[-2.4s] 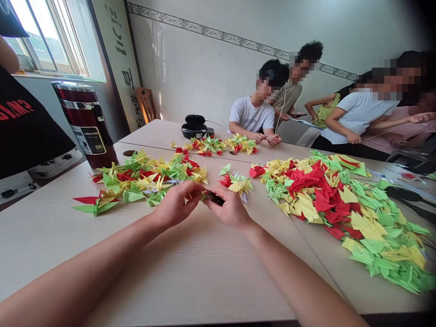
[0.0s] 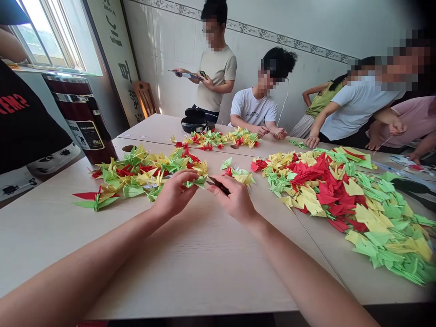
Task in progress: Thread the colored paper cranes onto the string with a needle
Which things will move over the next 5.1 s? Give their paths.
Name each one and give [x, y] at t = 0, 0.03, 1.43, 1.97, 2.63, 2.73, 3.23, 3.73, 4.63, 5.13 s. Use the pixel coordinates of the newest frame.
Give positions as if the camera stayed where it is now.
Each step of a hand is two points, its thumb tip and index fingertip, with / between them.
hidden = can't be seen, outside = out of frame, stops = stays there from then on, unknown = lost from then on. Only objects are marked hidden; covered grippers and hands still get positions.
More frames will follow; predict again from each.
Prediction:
black thread snips: [220, 186] [221, 186] [250, 169] [254, 168] [229, 180] [228, 180] [224, 183] [224, 186] [215, 188] [211, 189]
green paper crane: [199, 182] [199, 181] [238, 170] stops
green paper crane: hidden hidden hidden hidden hidden hidden [180, 175] [209, 187] [200, 183] [197, 189]
left hand: [198, 186]/[200, 181] [198, 185]/[200, 180] [185, 174]/[188, 171] [177, 182]/[179, 181] [175, 181]/[176, 184] [175, 180]/[176, 183] [186, 175]/[183, 174] [203, 191]/[206, 188] [200, 185]/[201, 182] [201, 189]/[204, 188]
right hand: [209, 187]/[207, 179] [209, 187]/[209, 178] [242, 166]/[244, 161] [247, 167]/[248, 164] [224, 179]/[220, 175] [222, 180]/[219, 175] [218, 183]/[216, 179] [213, 186]/[210, 181] [209, 189]/[205, 181] [209, 191]/[206, 188]

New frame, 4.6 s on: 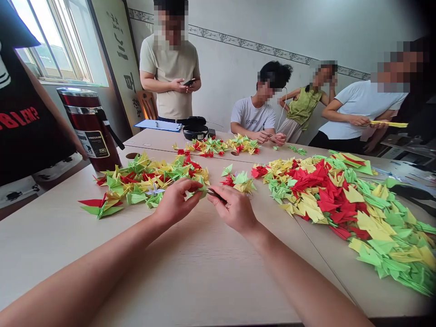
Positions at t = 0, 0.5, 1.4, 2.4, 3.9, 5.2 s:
black thread snips: [217, 195] [213, 196] [212, 199] [217, 198] [215, 193] [226, 197]
green paper crane: [202, 190] [199, 196] [197, 197] [201, 185] [206, 190] [211, 196]
left hand: [202, 192]/[203, 189] [204, 196]/[207, 195] [204, 198]/[207, 197] [199, 186]/[196, 186] [207, 191]/[200, 190] [212, 197]/[206, 201]
right hand: [211, 196]/[207, 188] [211, 198]/[208, 195] [211, 200]/[208, 202] [210, 196]/[205, 190] [214, 193]/[210, 186] [211, 196]/[210, 193]

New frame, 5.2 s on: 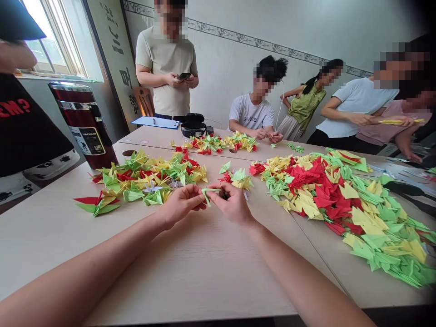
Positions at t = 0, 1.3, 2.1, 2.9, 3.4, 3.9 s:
black thread snips: [223, 193] [235, 181] [218, 191] [217, 192] [217, 191] [215, 188]
green paper crane: hidden hidden [199, 185] [200, 187] [204, 192] [203, 195]
left hand: [209, 194]/[203, 198] [192, 195]/[195, 199] [201, 184]/[196, 185] [202, 187]/[197, 187] [204, 194]/[207, 186] [210, 193]/[202, 194]
right hand: [208, 193]/[207, 190] [230, 178]/[227, 174] [210, 192]/[203, 185] [210, 192]/[203, 186] [207, 194]/[204, 189] [207, 190]/[206, 190]

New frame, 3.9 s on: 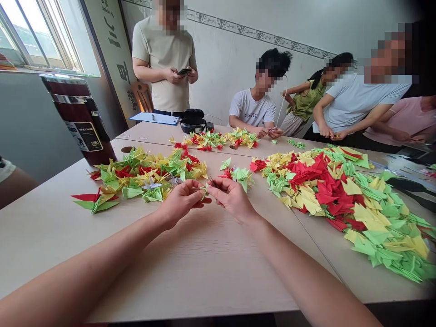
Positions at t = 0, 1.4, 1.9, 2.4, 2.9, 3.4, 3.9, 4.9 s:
black thread snips: [215, 184] [218, 190] [223, 188] [258, 168] [238, 176] [227, 183] [223, 187] [216, 190]
green paper crane: [204, 192] [204, 186] [209, 187] [240, 174] hidden hidden hidden hidden
green paper crane: hidden hidden hidden hidden hidden hidden [180, 169] [200, 188]
left hand: [210, 189]/[202, 191] [205, 188]/[201, 187] [205, 192]/[206, 190] [184, 183]/[186, 180] unknown
right hand: [208, 187]/[206, 187] [207, 191]/[206, 186] [217, 185]/[216, 186] [248, 166]/[248, 168] [231, 174]/[230, 174] [221, 181]/[218, 182] [216, 186]/[212, 185] [205, 193]/[203, 187]

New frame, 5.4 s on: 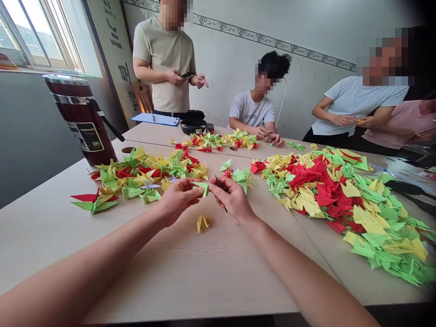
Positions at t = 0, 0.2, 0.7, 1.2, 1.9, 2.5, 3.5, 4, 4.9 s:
black thread snips: [219, 185] [217, 186] [217, 191] [217, 190] [216, 193] [213, 194] [212, 193] [217, 195] [230, 182]
green paper crane: [202, 188] [199, 181] [199, 182] [200, 183] [201, 185] [201, 189] [204, 191] [204, 195] [226, 182]
yellow paper crane: [202, 223] [202, 223] [202, 223] [202, 223] [202, 223] [202, 223] [202, 223] [202, 223] [202, 210]
left hand: [205, 187]/[202, 183] [199, 182]/[195, 175] [199, 184]/[196, 174] [199, 185]/[196, 174] [202, 184]/[197, 175] [199, 189]/[202, 178] [202, 194]/[208, 185] [203, 194]/[210, 179] [204, 217]/[208, 210]
right hand: [211, 185]/[209, 184] [209, 186]/[204, 182] [206, 191]/[201, 183] [207, 191]/[202, 184] [208, 192]/[201, 190] [209, 193]/[203, 189] [210, 194]/[204, 191] [207, 193]/[204, 189] [227, 179]/[224, 173]

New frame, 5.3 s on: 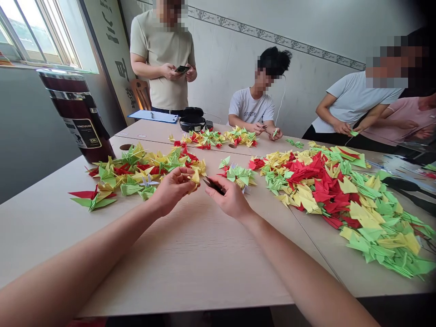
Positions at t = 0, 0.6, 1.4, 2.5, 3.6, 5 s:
black thread snips: [215, 185] [214, 186] [214, 186] [212, 187] [232, 175] [206, 188]
left hand: [198, 183]/[193, 174] [196, 181]/[193, 176] [198, 180]/[194, 176] [205, 183]/[199, 179] [181, 180]/[187, 175] [195, 187]/[204, 173]
right hand: [207, 189]/[204, 180] [206, 188]/[200, 178] [207, 187]/[200, 180] [208, 187]/[202, 181] [226, 174]/[225, 172] [205, 190]/[201, 185]

